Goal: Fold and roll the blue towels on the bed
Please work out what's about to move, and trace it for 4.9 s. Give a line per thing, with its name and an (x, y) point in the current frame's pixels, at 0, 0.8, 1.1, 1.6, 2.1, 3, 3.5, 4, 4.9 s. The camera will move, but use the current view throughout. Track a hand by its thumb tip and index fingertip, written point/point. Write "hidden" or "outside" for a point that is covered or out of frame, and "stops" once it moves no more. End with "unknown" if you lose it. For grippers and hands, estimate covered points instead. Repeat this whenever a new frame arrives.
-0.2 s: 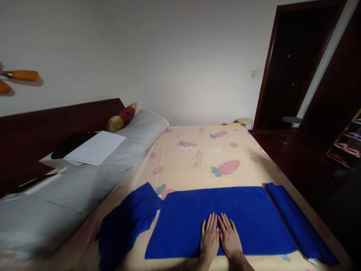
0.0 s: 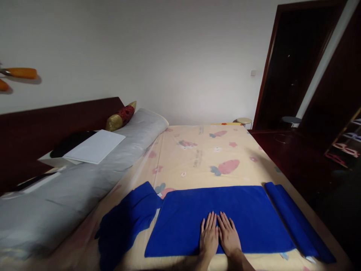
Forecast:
blue towel: (218, 218) (217, 217) (218, 218) (219, 218) (220, 218) (218, 213) (220, 210) stops
left hand: (215, 229)/(216, 215) (215, 228)/(215, 214) (178, 228)/(176, 216) (167, 232)/(165, 220) (167, 233)/(165, 221) unknown
right hand: (218, 229)/(216, 216) (262, 228)/(264, 215) (262, 228)/(264, 215) (235, 226)/(237, 212) (205, 220)/(205, 208) (255, 214)/(258, 202) stops

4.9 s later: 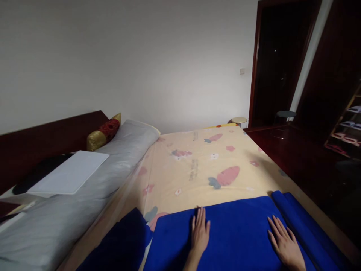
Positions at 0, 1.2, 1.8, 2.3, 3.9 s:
blue towel: (223, 235) (224, 236) (218, 230) (220, 227) (220, 246)
left hand: (206, 223)/(204, 210) (216, 221)/(213, 209) (215, 222)/(212, 210) (214, 222)/(211, 210) (173, 270)/(167, 254)
right hand: (269, 236)/(269, 219) (257, 209)/(260, 197) (226, 219)/(223, 209) (224, 221)/(223, 208) (273, 248)/(270, 229)

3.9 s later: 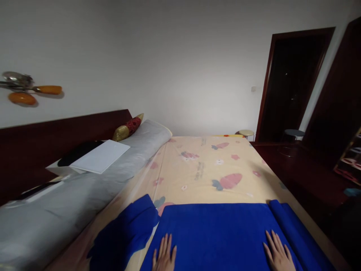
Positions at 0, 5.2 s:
blue towel: (217, 237) (215, 218)
left hand: (175, 248)/(171, 235) (198, 181)/(197, 183)

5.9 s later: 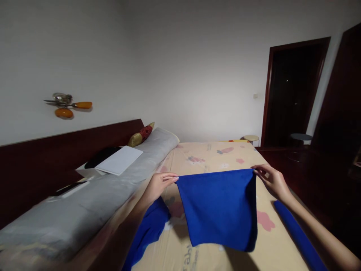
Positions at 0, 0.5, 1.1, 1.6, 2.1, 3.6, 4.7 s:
blue towel: (219, 209) (218, 183) (224, 232) (225, 233) (226, 239) (223, 228) (221, 221)
left hand: (178, 178)/(178, 177) (185, 171)/(185, 171) outside outside outside (218, 241)/(219, 228) (209, 209)/(207, 200)
right hand: (254, 171)/(252, 170) (252, 168)/(251, 170) (268, 267)/(266, 270) (264, 269)/outside (253, 264)/outside (225, 242)/(222, 231) (230, 211)/(233, 202)

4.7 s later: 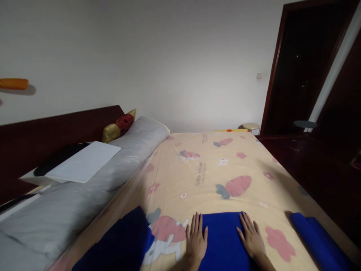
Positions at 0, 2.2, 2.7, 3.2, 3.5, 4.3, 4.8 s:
blue towel: (223, 245) hidden outside stops

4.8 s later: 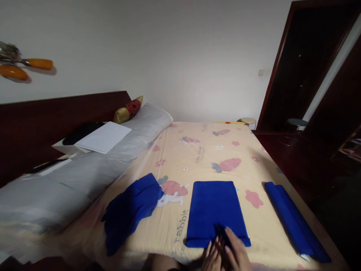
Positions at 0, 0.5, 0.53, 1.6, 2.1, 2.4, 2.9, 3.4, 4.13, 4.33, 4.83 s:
left hand: (222, 261)/(225, 242) (192, 252)/(194, 235) (192, 252)/(194, 235) (186, 247)/(190, 242) (185, 238)/(188, 232) (203, 239)/(207, 232) (195, 234)/(198, 230) (202, 244)/(206, 229) (196, 239)/(198, 225) (210, 239)/(213, 225) (195, 235)/(199, 223)
right hand: (227, 252)/(226, 233) (242, 255)/(239, 236) (242, 254)/(239, 237) (247, 247)/(244, 240) (245, 232)/(243, 227) (231, 238)/(229, 230) (223, 244)/(218, 230) (225, 244)/(222, 228) (235, 237)/(234, 224) (223, 238)/(220, 225) (237, 234)/(236, 221)

